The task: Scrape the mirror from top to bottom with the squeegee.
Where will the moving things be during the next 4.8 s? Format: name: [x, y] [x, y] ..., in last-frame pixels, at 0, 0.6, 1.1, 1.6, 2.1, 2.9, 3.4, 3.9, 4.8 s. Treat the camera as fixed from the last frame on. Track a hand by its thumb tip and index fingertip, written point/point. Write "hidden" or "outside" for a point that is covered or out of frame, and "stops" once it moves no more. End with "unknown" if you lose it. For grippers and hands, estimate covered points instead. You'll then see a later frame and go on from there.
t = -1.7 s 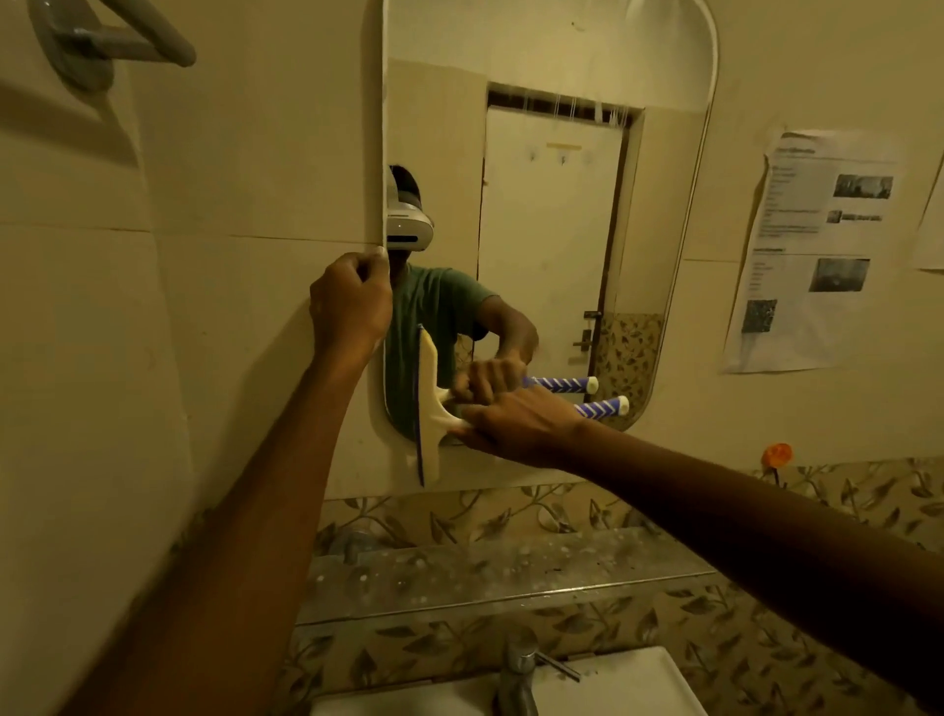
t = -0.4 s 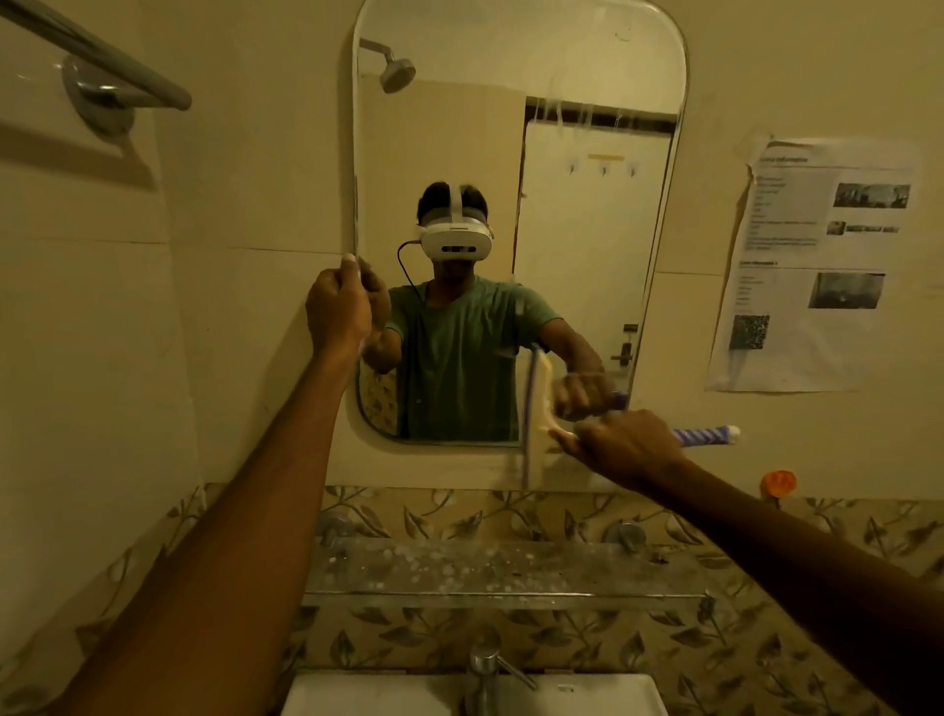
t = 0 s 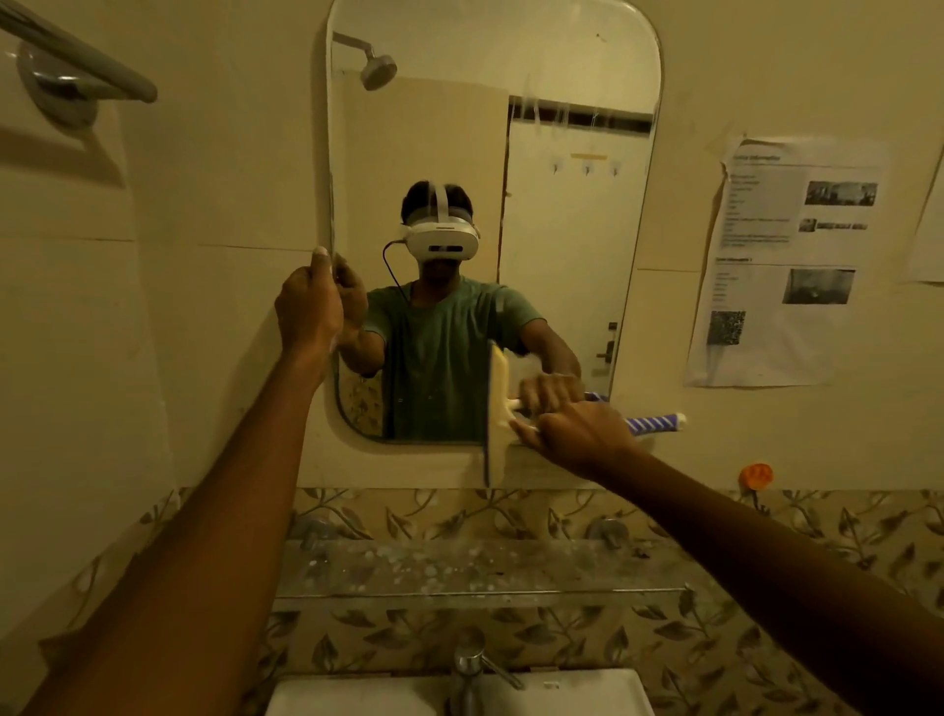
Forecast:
white squeegee with blue striped handle: [543, 425] [440, 414] [590, 384] [454, 360] [540, 356] [559, 337] [547, 306] [439, 260] [411, 208]
left hand: [316, 247]/[334, 267] [299, 245]/[333, 272] [298, 244]/[337, 273] [294, 242]/[333, 273] [301, 241]/[334, 272] [300, 249]/[333, 273] [292, 244]/[334, 271] [298, 155]/[334, 186] [299, 130]/[337, 159]
right hand: [517, 430]/[530, 425] [408, 417]/[433, 414] [558, 378]/[582, 392] [422, 358]/[451, 341] [511, 344]/[531, 347] [532, 322]/[543, 314] [525, 290]/[525, 284] [406, 237]/[439, 265] [380, 178]/[419, 214]

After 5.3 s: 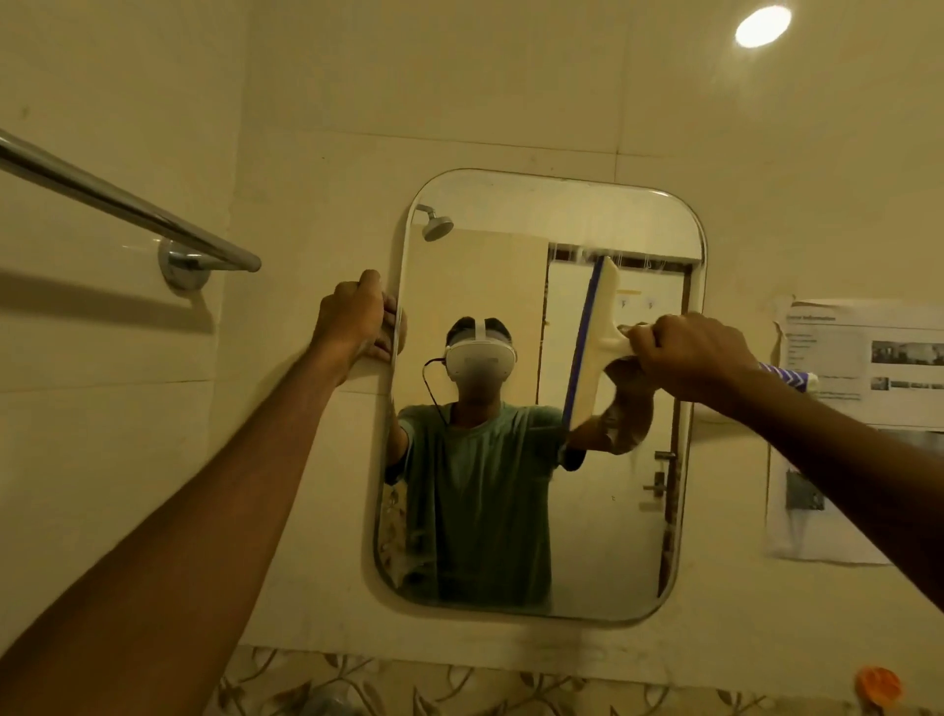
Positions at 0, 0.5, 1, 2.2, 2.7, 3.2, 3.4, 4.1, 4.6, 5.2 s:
white squeegee with blue striped handle: [642, 353] [502, 296] [584, 288] [661, 275] [679, 290] [661, 369] [670, 344] [675, 453] [654, 526] [485, 449]
left hand: [370, 278]/[398, 308] [381, 235]/[412, 263] [384, 239]/[405, 260] [379, 250]/[403, 272] [383, 251]/[400, 272] [388, 248]/[404, 267] [389, 254]/[402, 273] [386, 329]/[391, 352] [372, 364]/[386, 393] [357, 374]/[389, 389]
right hand: [626, 341]/[656, 359] [476, 275]/[506, 292] [566, 269]/[596, 291] [667, 258]/[669, 281] [689, 240]/[653, 289] [668, 329]/[632, 370] [668, 291]/[645, 333] [670, 403]/[646, 439] [648, 478]/[625, 508] [446, 429]/[466, 433]

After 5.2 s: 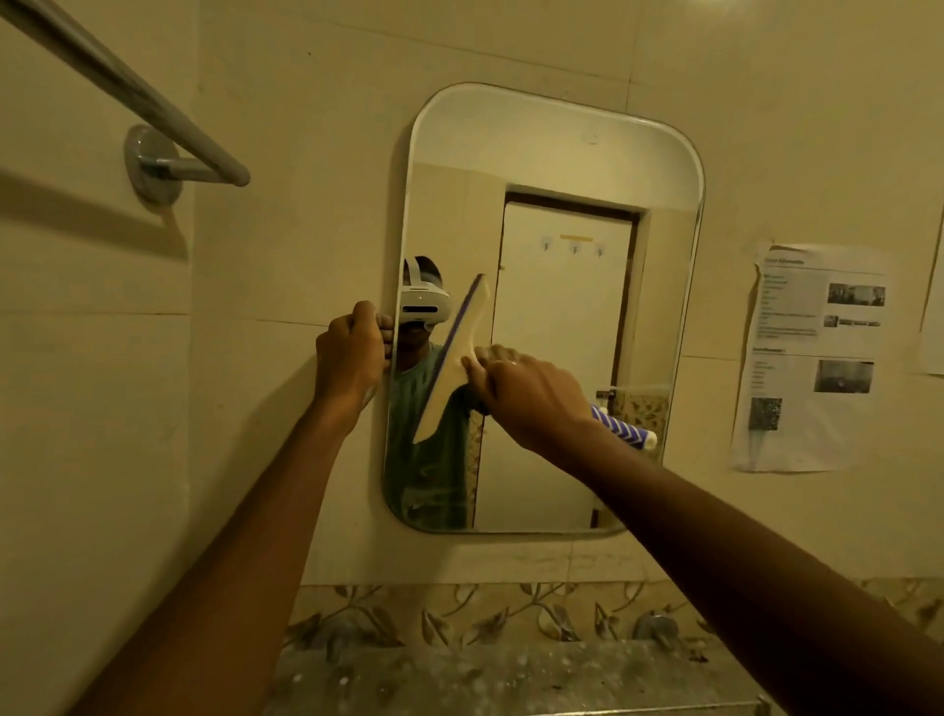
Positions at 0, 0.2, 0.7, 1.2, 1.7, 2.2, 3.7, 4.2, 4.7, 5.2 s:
white squeegee with blue striped handle: [500, 382] [593, 412] [479, 394] [541, 409] [530, 449] [572, 454] [614, 468] [645, 437] [612, 432] [669, 357]
left hand: [363, 307]/[398, 324] [370, 308]/[402, 326] [357, 305]/[397, 326] [371, 308]/[403, 331] [370, 312]/[401, 330] [370, 311]/[399, 330] [373, 354]/[395, 371] stops
right hand: [466, 363]/[476, 369] [570, 390]/[568, 404] [434, 383]/[454, 375] [513, 382]/[520, 382] [497, 436]/[525, 465] [538, 437]/[547, 408] [583, 456]/[603, 479] [621, 419]/[622, 416] [589, 408]/[585, 405] [666, 330]/[648, 350]

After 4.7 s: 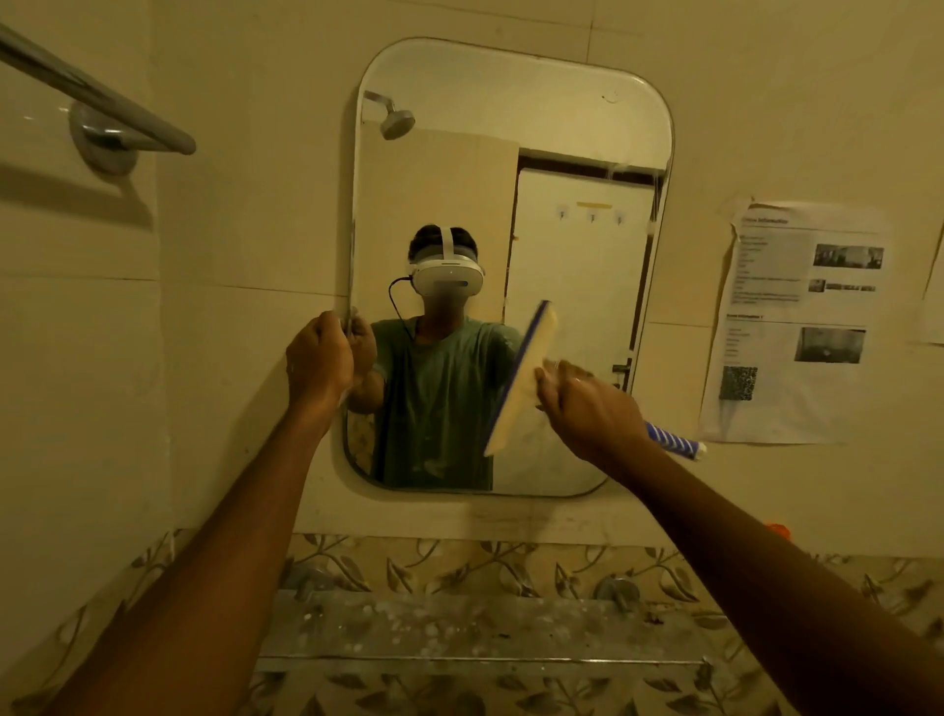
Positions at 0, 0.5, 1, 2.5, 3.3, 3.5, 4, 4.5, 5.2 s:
white squeegee with blue striped handle: [566, 397] [618, 321] [607, 406] [548, 544] [514, 549] [569, 557] [603, 565] [606, 554] [834, 704]
left hand: [325, 319]/[350, 337] [327, 321]/[350, 338] [328, 322]/[350, 337] [336, 451]/[351, 455] [329, 453]/[351, 455] [329, 451]/[353, 455] [333, 457]/[352, 455] [397, 512]/[406, 519] [650, 631]/[637, 605]
right hand: [540, 373]/[545, 371] [616, 294]/[597, 314] [600, 379]/[583, 398] [540, 525]/[532, 554] [473, 533]/[509, 574] [529, 535]/[562, 584] [564, 539]/[593, 594] [585, 521]/[593, 578] [799, 656]/[845, 715]

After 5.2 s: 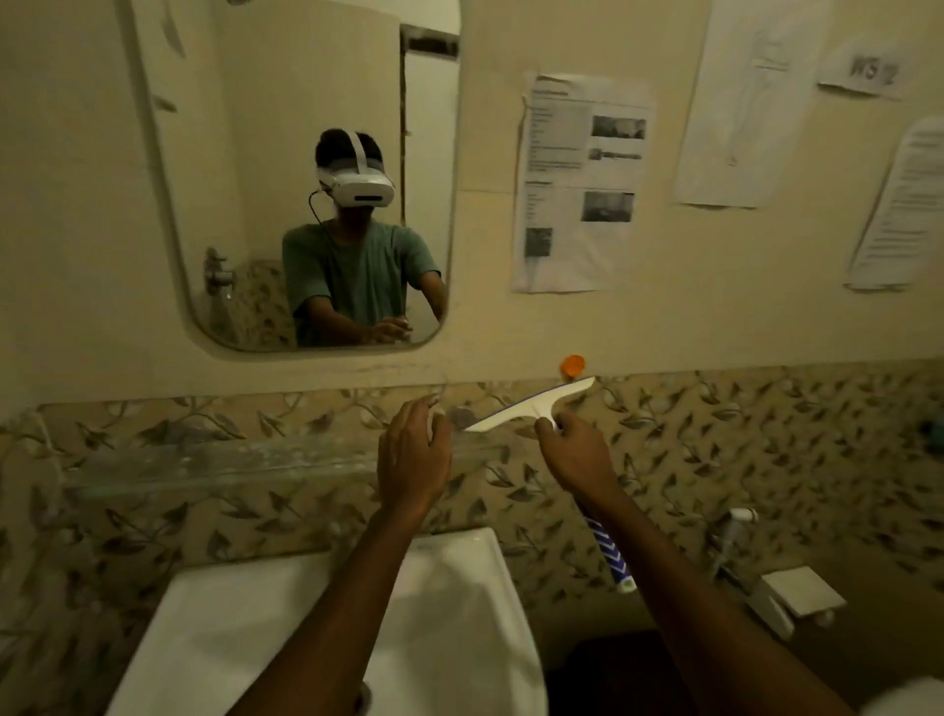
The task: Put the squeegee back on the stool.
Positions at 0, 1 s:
white squeegee with blue striped handle: [556, 440] [720, 624]
left hand: [437, 412]/[437, 402] [670, 599]/[650, 576]
right hand: [542, 418]/[560, 443] [701, 599]/[699, 606]

